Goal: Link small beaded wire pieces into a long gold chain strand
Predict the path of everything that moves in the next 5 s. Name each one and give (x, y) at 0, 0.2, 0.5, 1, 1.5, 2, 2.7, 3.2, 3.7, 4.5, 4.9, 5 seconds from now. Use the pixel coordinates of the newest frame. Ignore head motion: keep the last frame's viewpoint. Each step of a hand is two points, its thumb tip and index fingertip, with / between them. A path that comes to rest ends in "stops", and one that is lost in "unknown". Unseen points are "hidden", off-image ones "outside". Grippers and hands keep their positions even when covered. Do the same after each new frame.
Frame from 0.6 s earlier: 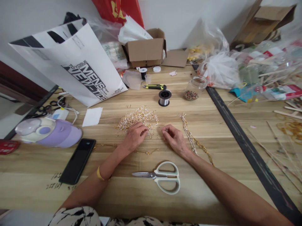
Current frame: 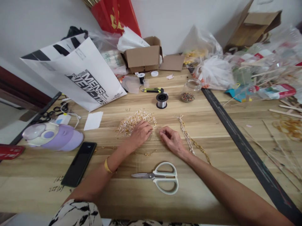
left hand: (153, 131)/(152, 132) (152, 131)/(152, 133) (149, 131)/(149, 132) (145, 132)/(146, 133) (144, 132)/(145, 131) (144, 131)/(145, 130) (144, 131)/(146, 131) (144, 131)/(145, 129) (145, 131)/(146, 131) stops
right hand: (161, 134)/(161, 136) (161, 134)/(161, 136) (161, 134)/(160, 135) (160, 134)/(160, 136) (154, 133)/(153, 135) (155, 131)/(154, 132) stops

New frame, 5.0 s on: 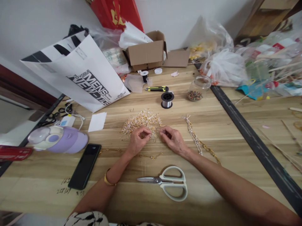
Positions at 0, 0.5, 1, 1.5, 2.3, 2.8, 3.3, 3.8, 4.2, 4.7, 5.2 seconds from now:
left hand: (151, 135)/(152, 135) (152, 136)/(152, 137) (151, 133)/(153, 132) (154, 134)/(155, 131) (154, 135)/(157, 134) (154, 136)/(157, 134) (154, 137)/(158, 135) (155, 137)/(159, 135) (155, 137)/(159, 136) (156, 138)/(159, 136) (154, 138)/(158, 130)

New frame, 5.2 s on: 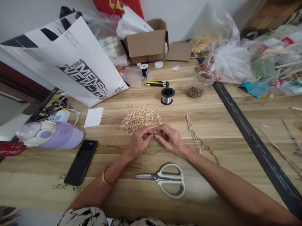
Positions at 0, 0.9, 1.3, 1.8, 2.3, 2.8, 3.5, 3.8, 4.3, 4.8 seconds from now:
left hand: (153, 135)/(157, 127) (153, 135)/(156, 127) (153, 135)/(157, 127) (153, 135)/(157, 128) (152, 133)/(155, 127) (148, 126)/(150, 125) (154, 126)/(154, 128) (156, 127)/(155, 129) (155, 126)/(154, 128) (153, 127)/(151, 128)
right hand: (157, 136)/(156, 133) (158, 136)/(155, 136) (157, 136)/(154, 135) (158, 136)/(155, 135) (158, 134)/(156, 135) (162, 129)/(161, 130) stops

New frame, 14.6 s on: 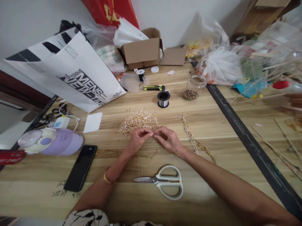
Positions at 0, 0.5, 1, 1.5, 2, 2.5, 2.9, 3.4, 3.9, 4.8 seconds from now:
small beaded wire piece: (153, 132) (154, 134) (150, 130) (148, 129) (113, 122) hidden hidden hidden hidden hidden
left hand: (154, 134)/(154, 135) (154, 135)/(154, 136) (149, 130)/(153, 130) (147, 129)/(147, 127) (112, 123)/(114, 124) (148, 144)/(147, 146) (157, 151)/(156, 152) (158, 151)/(156, 153) (158, 149)/(155, 152) (156, 148)/(154, 151)

